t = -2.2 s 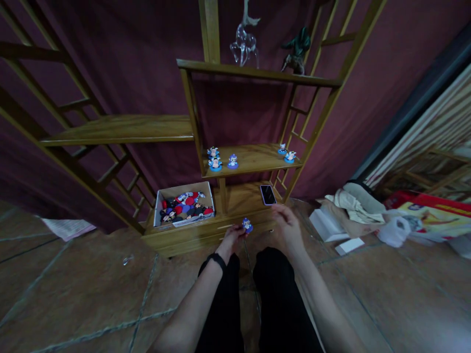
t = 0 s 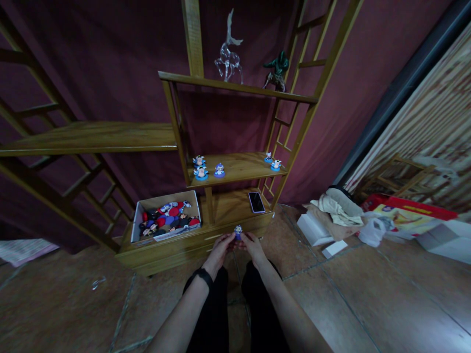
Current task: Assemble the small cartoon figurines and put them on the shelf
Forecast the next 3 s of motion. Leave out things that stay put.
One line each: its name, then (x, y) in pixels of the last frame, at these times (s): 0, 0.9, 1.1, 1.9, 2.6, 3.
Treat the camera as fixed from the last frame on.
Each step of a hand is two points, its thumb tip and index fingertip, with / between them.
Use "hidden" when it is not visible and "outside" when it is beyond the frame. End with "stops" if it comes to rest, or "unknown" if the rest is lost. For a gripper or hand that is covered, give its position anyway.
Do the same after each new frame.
purple and white cartoon figurine with base: (238, 233) (241, 233) (246, 213) (215, 159) stops
left hand: (235, 235)/(238, 238) (240, 243)/(238, 231) (237, 239)/(234, 228) (235, 238)/(237, 235) stops
right hand: (241, 234)/(240, 236) (239, 237)/(240, 236) (244, 215)/(245, 214) (211, 162)/(215, 160) stops

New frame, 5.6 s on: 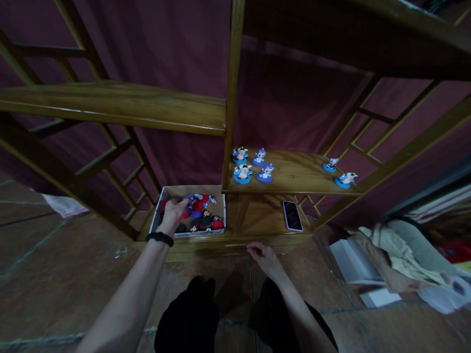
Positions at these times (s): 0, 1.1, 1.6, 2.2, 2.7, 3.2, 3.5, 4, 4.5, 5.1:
round purple base: hidden (151, 198) (144, 199) (165, 194) (178, 193) (157, 191) (158, 191) (187, 194) (267, 245) (280, 244)
small purple and white cartoon figurine: hidden hidden hidden hidden hidden hidden hidden (203, 241) (283, 245) (289, 243)
right hand: (250, 250)/(245, 249) (204, 204)/(200, 197) (191, 201)/(186, 199) (198, 211)/(198, 207) (211, 215)/(208, 210) unknown

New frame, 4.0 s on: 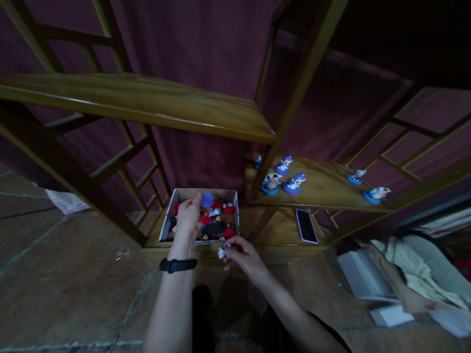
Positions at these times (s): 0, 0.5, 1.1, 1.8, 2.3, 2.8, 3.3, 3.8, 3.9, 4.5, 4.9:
round purple base: (207, 200) (291, 260) (304, 260) (300, 261) (297, 261) (295, 260) (295, 264) (298, 269) (300, 267) (307, 269) (307, 268)
small purple and white cartoon figurine: (223, 253) (308, 262) (313, 259) (309, 260) (305, 260) (304, 261) (303, 262) (300, 258) (302, 257) (308, 257) (308, 257)
left hand: (205, 193)/(206, 200) (295, 254)/(292, 259) (307, 255)/(304, 257) (304, 254)/(298, 257) (301, 255)/(296, 260) (298, 256)/(298, 261) (301, 260)/(297, 262) (300, 263)/(297, 258) (301, 264)/(299, 257) (306, 265)/(303, 256) (306, 266)/(304, 257)
right hand: (227, 247)/(226, 244) (312, 265)/(307, 256) (312, 260)/(310, 253) (310, 260)/(308, 254) (304, 262)/(302, 255) (303, 262)/(301, 254) (301, 264)/(298, 256) (302, 264)/(298, 257) (305, 264)/(300, 258) (314, 266)/(308, 258) (312, 265)/(307, 259)

